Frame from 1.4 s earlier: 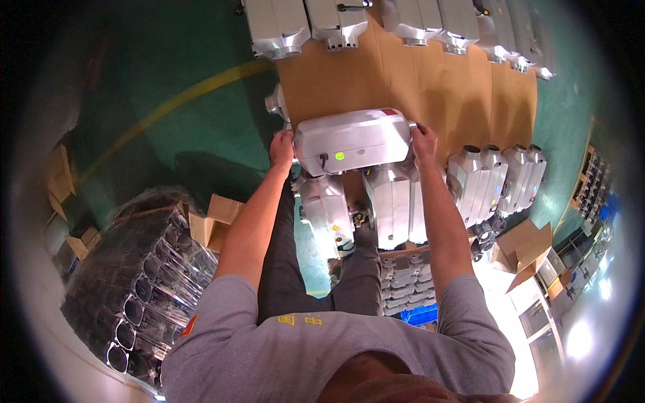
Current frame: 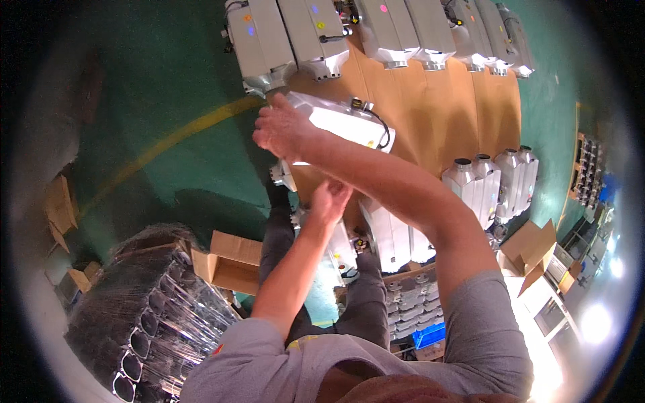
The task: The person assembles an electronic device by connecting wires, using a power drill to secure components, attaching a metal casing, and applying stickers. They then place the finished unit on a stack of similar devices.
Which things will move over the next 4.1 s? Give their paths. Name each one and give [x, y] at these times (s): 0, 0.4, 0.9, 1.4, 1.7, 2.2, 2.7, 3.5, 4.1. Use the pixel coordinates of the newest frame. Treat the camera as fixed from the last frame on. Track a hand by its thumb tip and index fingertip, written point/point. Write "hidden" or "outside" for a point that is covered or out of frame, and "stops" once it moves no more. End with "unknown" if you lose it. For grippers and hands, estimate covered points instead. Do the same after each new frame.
silver metal heater unit: [338, 129] [315, 139] [312, 135] [333, 119] [333, 128] [337, 141] [336, 143] [379, 130] [305, 140]
left hand: [326, 174]/[336, 172] [233, 163]/[245, 157] [248, 142]/[255, 147] [262, 136]/[270, 138] [262, 135]/[269, 143] [268, 135]/[271, 144] [267, 139]/[272, 147] [312, 148]/[321, 149] [241, 164]/[249, 158]
right hand: [279, 144]/[273, 145] [257, 173]/[253, 170] [380, 120]/[377, 121] [387, 91]/[381, 101] [393, 112]/[386, 120] [394, 132]/[388, 134] [403, 131]/[396, 134] [375, 138]/[365, 98] [272, 171]/[265, 148]

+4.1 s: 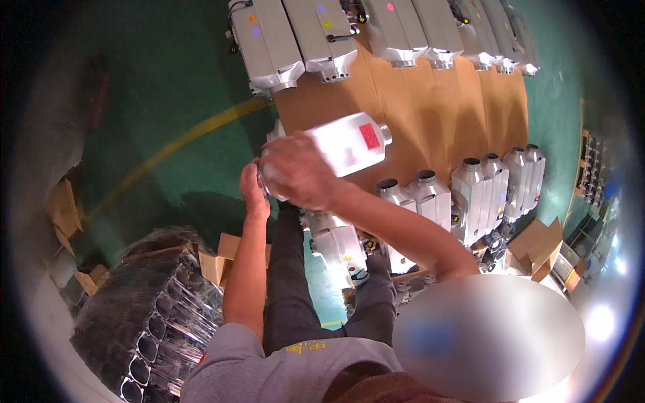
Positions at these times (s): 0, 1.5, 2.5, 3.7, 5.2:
silver metal heater unit: [335, 149] [347, 132] [344, 129] [388, 209] hidden
left hand: [249, 166]/[257, 159] [285, 173]/[298, 172] [274, 157]/[283, 159] [250, 305]/[246, 309] [382, 339]/[381, 335]
right hand: [282, 174]/[275, 151] [383, 84]/[381, 83] [403, 99]/[402, 93] [433, 322]/[432, 313] [298, 374]/[298, 371]

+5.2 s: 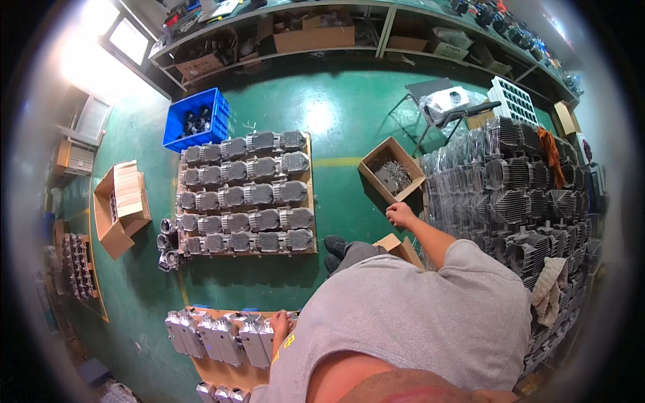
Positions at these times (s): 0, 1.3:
left hand: [284, 310]/[285, 311] [274, 113]/[274, 117]
right hand: [388, 216]/[387, 214] [397, 139]/[396, 141]

